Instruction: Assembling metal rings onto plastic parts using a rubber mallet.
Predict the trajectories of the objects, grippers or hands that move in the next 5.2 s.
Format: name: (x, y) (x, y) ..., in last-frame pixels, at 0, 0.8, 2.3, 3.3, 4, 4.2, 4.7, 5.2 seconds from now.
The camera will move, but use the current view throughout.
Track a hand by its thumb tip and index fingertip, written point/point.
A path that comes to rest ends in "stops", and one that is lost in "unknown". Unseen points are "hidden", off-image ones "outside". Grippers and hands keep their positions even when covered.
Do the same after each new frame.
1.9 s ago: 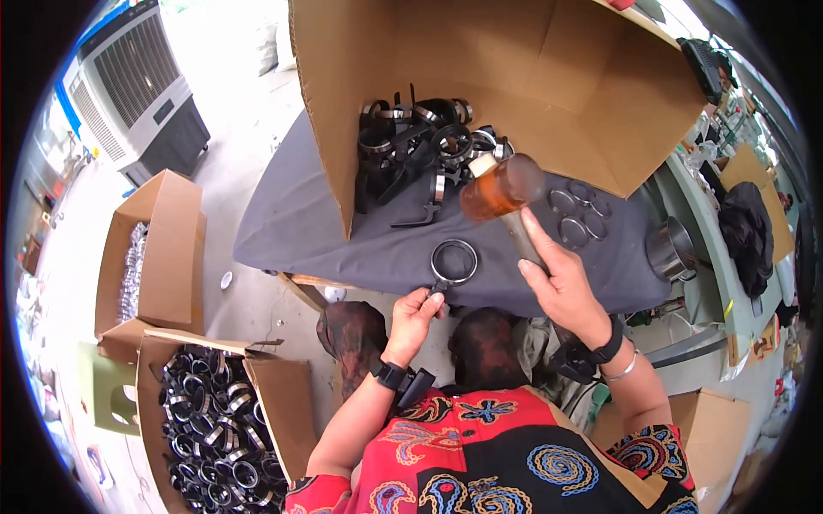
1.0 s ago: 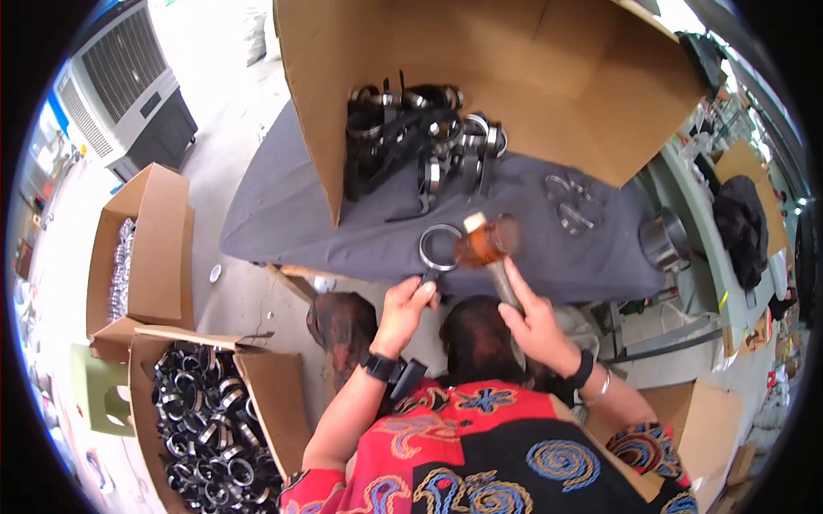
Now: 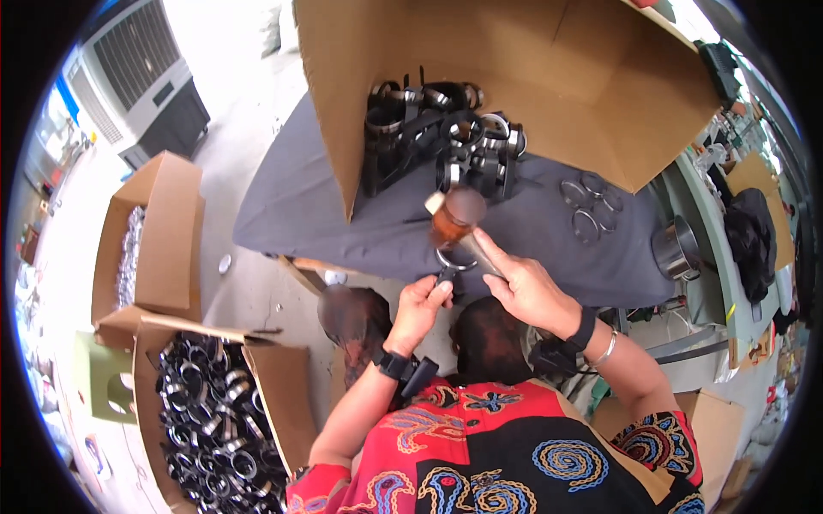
amber rubber mallet: (468, 233) (502, 227) (559, 218) (452, 192) (493, 214) (530, 167) (538, 191) (479, 280)
black plastic handle with metal ring: (454, 256) (433, 253) hidden hidden hidden hidden hidden hidden
black plastic handle with metal ring: hidden hidden (428, 190) (379, 183) (445, 246) stops
left hand: (447, 289)/(447, 304) (423, 286)/(424, 300) (425, 218)/(410, 228) (388, 205)/(379, 220) (430, 279)/(434, 295) stops
right hand: (491, 280)/(481, 230) (519, 277)/(518, 231) (556, 255)/(568, 218) (470, 224)/(458, 181) (516, 261)/(507, 212) (547, 235)/(548, 176) (540, 255)/(547, 200) (502, 324)/(491, 282)

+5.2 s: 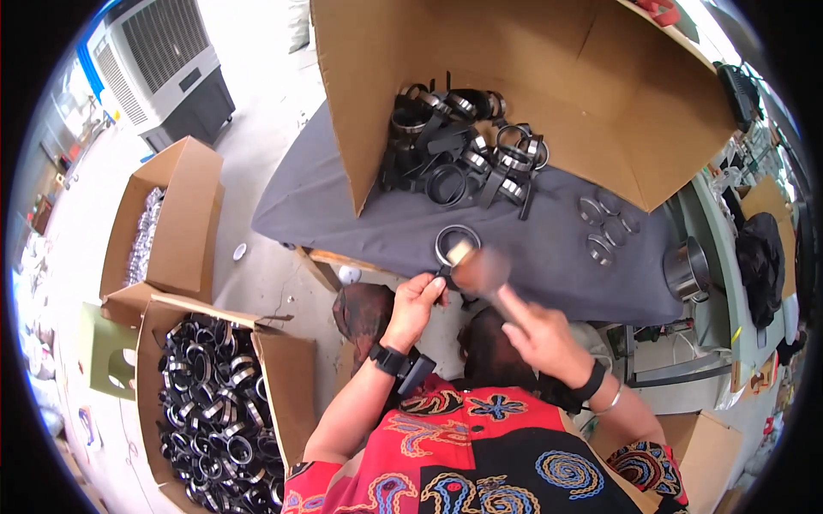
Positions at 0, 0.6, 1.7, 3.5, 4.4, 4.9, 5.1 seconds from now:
amber rubber mallet: (492, 284) (464, 235) (512, 265) (558, 215) (584, 223) (522, 221) (532, 188)
black plastic handle with metal ring: hidden hidden hidden (416, 219) (470, 218) (468, 251) (467, 251)
left hand: (442, 278)/(445, 294) (443, 280)/(447, 296) (432, 281)/(436, 294) (407, 213)/(397, 199) (443, 251)/(434, 249) (450, 283)/(455, 298) (452, 286)/(456, 301)
right hand: (511, 330)/(504, 286) (489, 283)/(477, 234) (525, 314)/(531, 268) (546, 250)/(548, 252) (573, 261)/(575, 259) (540, 271)/(540, 222) (538, 256)/(543, 202)

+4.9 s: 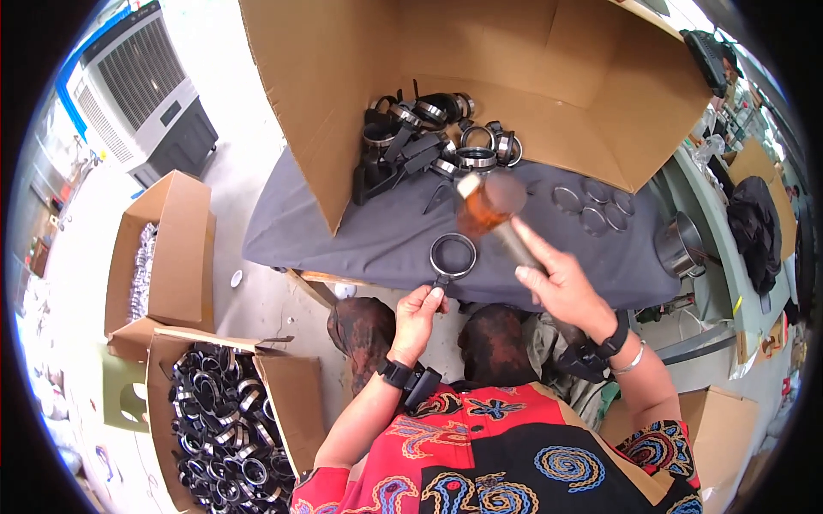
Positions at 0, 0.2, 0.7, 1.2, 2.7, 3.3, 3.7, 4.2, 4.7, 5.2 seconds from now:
amber rubber mallet: (499, 221) (505, 187) (500, 245) (501, 269) (514, 196) (502, 263) (557, 212) (548, 204) (564, 213) (531, 209)
black plastic handle with metal ring: (453, 256) (453, 256) (453, 255) (449, 254) (444, 261) (441, 260) (238, 311) hidden hidden hidden
black plastic handle with metal ring: hidden hidden hidden hidden hidden hidden hidden (426, 177) (465, 163) (422, 259)
left hand: (439, 289)/(445, 304) (441, 292)/(447, 306) (445, 290)/(449, 306) (443, 293)/(448, 309) (430, 296)/(435, 312) (433, 293)/(439, 307) (246, 342)/(267, 340) (442, 195)/(427, 197) (492, 169)/(480, 179) (409, 293)/(413, 307)
right hand: (522, 268)/(517, 219) (519, 253)/(517, 199) (510, 286)/(513, 241) (519, 317)/(516, 271) (526, 251)/(531, 195) (513, 312)/(514, 259) (552, 255)/(567, 212) (551, 246)/(559, 212) (560, 249)/(569, 215) (540, 250)/(545, 206)

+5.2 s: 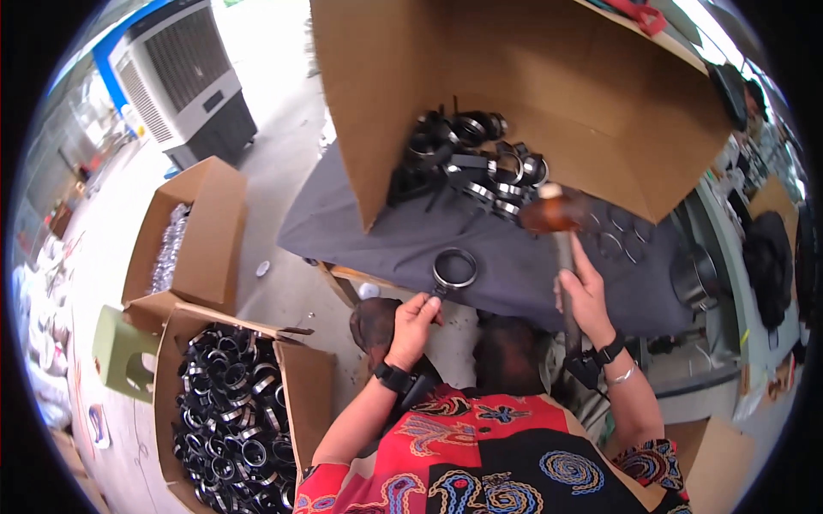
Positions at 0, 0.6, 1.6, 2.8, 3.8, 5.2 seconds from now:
amber rubber mallet: (559, 234) (492, 247) (502, 271) (529, 236) (512, 252) (583, 238)
black plastic handle with metal ring: (454, 270) (471, 273) (464, 272) (470, 274) (470, 276) hidden
left hand: (437, 299)/(439, 314) (455, 303)/(459, 317) (457, 298)/(459, 313) (446, 298)/(449, 313) (449, 297)/(451, 312) (405, 266)/(405, 258)
right hand: (564, 273)/(572, 233) (507, 287)/(503, 244) (511, 323)/(512, 273) (547, 281)/(543, 234) (523, 289)/(522, 250) (581, 269)/(593, 240)

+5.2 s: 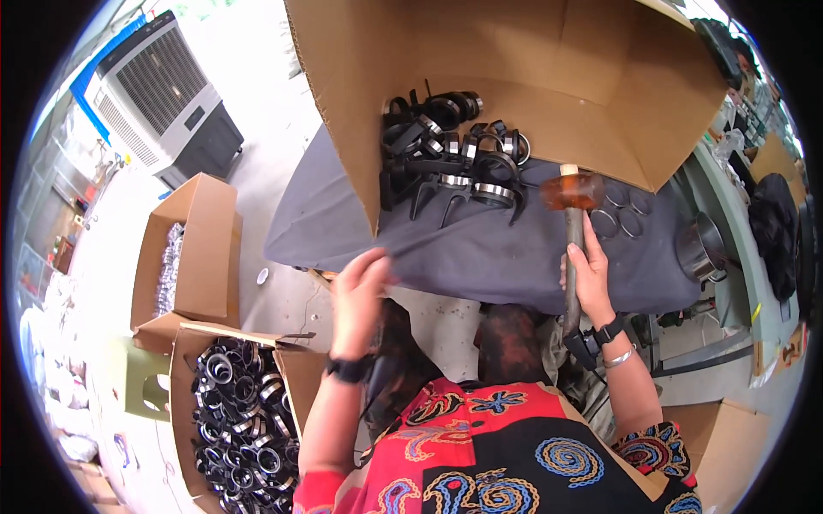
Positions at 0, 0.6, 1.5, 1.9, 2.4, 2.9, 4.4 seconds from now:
amber rubber mallet: (574, 213) (607, 219) (536, 181) (510, 225) (509, 228) (547, 213) (493, 287)
black plastic handle with metal ring: hidden (513, 190) (464, 263) (481, 253) (455, 259) (450, 257) (462, 254)
left hand: (385, 264)/(386, 254) (485, 206)/(485, 202) (445, 295)/(453, 315) (456, 285)/(458, 305) (432, 286)/(441, 301) (428, 285)/(436, 297) (451, 281)/(460, 296)
right hand: (574, 247)/(585, 214) (601, 248)/(613, 222) (553, 249)/(556, 187) (525, 274)/(520, 229) (514, 271)/(521, 230) (542, 244)/(553, 213) (513, 327)/(507, 282)

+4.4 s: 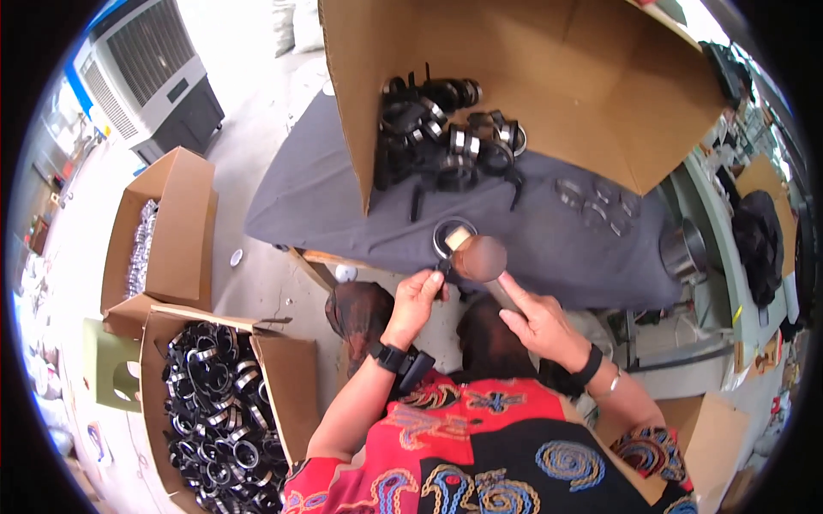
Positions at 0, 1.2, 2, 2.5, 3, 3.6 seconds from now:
amber rubber mallet: (487, 274) (485, 199) (542, 210) (585, 204) (587, 211) (565, 206)
black plastic handle with metal ring: (453, 239) (459, 242) (453, 241) (232, 295) hidden hidden
black plastic handle with metal ring: hidden hidden (449, 180) (449, 180) (449, 185) (436, 232)
left hand: (440, 266)/(449, 283) (440, 277)/(441, 298) (434, 273)/(441, 290) (231, 327)/(253, 314) (414, 200)/(410, 203) (430, 245)/(411, 244)
right hand: (506, 314)/(503, 269) (505, 238)/(498, 194) (546, 268)/(552, 219) (580, 240)/(592, 204) (584, 241)/(590, 215) (563, 240)/(573, 208)

